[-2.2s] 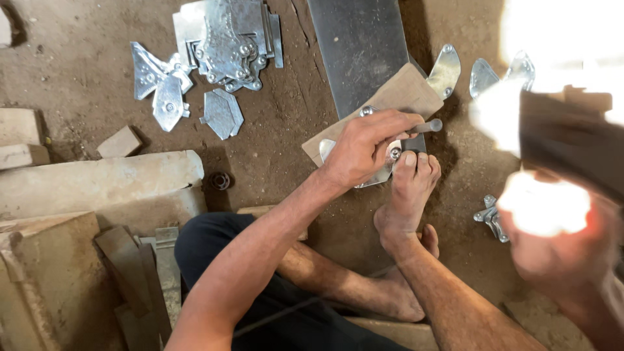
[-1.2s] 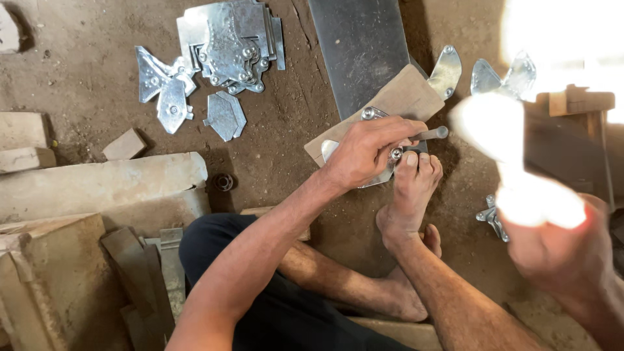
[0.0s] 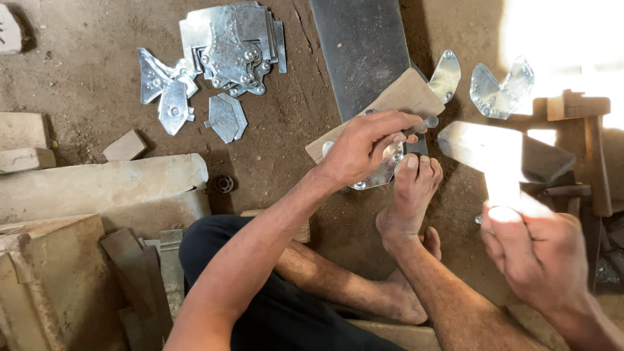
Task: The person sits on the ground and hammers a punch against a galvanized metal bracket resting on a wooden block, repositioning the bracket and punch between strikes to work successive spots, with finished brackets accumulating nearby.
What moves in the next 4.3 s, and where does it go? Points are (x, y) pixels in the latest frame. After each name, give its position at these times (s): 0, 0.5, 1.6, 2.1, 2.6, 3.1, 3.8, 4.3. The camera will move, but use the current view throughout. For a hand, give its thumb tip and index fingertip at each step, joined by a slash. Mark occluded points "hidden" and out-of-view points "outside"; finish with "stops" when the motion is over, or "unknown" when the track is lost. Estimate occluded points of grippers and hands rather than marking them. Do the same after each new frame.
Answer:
steel hammer with wooden handle: (504, 175) (555, 159) (462, 190) (469, 212) (469, 212) (469, 212) (469, 212) (455, 197)
steel punch: (414, 128) (419, 132) (386, 90) (376, 76) (404, 94) (331, 77) (358, 95) (418, 104)
galvanized metal bracket: (371, 164) (371, 164) (388, 148) (396, 154) (394, 148) (370, 126) (388, 142) (370, 138)
flat wooden block: (386, 110) (386, 110) (386, 110) (421, 116) (415, 120) (412, 117) (423, 140) (411, 145)
left hand: (400, 134)/(419, 121) (401, 141)/(419, 124) (388, 130)/(372, 101) (383, 112)/(366, 95) (395, 129)/(383, 104) (370, 97)/(336, 96) (383, 112)/(354, 111) (411, 117)/(429, 97)
right hand: (502, 214)/(493, 242) (539, 229)/(527, 234) (457, 168)/(464, 156) (431, 93)/(433, 65) (437, 98)/(437, 76) (401, 123)/(442, 79) (429, 149)/(466, 112) (443, 195)/(462, 184)

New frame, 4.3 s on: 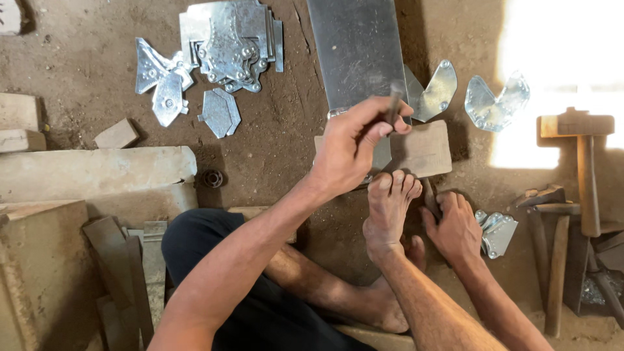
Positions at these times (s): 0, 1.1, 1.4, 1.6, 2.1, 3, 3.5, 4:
steel hammer with wooden handle: (433, 208) (521, 164) (477, 159) (524, 164) (521, 168) (515, 158) (483, 161) (506, 185)
steel punch: (392, 111) (395, 137) (393, 141) (400, 139) (401, 141) (402, 146) (396, 135) (390, 136)
left hand: (384, 124)/(402, 105) (377, 142)/(398, 124) (374, 144)/(397, 125) (373, 146)/(398, 127) (374, 149)/(399, 131) (376, 150)/(399, 133) (378, 139)/(393, 123) (380, 143)/(393, 127)
right hand: (424, 205)/(443, 196) (370, 194)/(374, 161) (371, 194)/(375, 163) (370, 195)/(373, 164) (369, 194)/(372, 162) (365, 190)/(371, 158) (362, 175)/(365, 171) (492, 238)/(480, 258)

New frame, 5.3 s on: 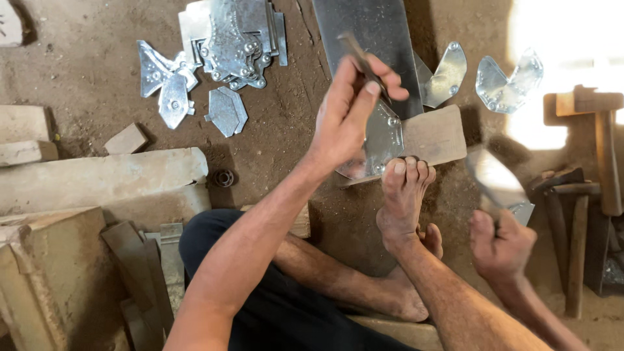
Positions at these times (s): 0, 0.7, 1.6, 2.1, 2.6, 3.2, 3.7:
steel hammer with wooden handle: (494, 195) (470, 209) (460, 192) (511, 196) (577, 154) (498, 143) (531, 146)
steel punch: (366, 68) (351, 78) (363, 62) (414, 112) (418, 122) (416, 123) (419, 127)
flat wooden block: (411, 141) (411, 119) (405, 127) stops
left hand: (384, 90)/(384, 76) (394, 122)/(348, 96) (382, 87)/(382, 72) (399, 122)/(417, 103) (399, 130)/(417, 111) stops
right hand: (478, 208)/(476, 219) (456, 103)/(454, 95) (448, 192)/(467, 184) (496, 220)/(495, 224) (393, 191)/(398, 158) (390, 186)/(399, 153) (389, 186)/(398, 153)

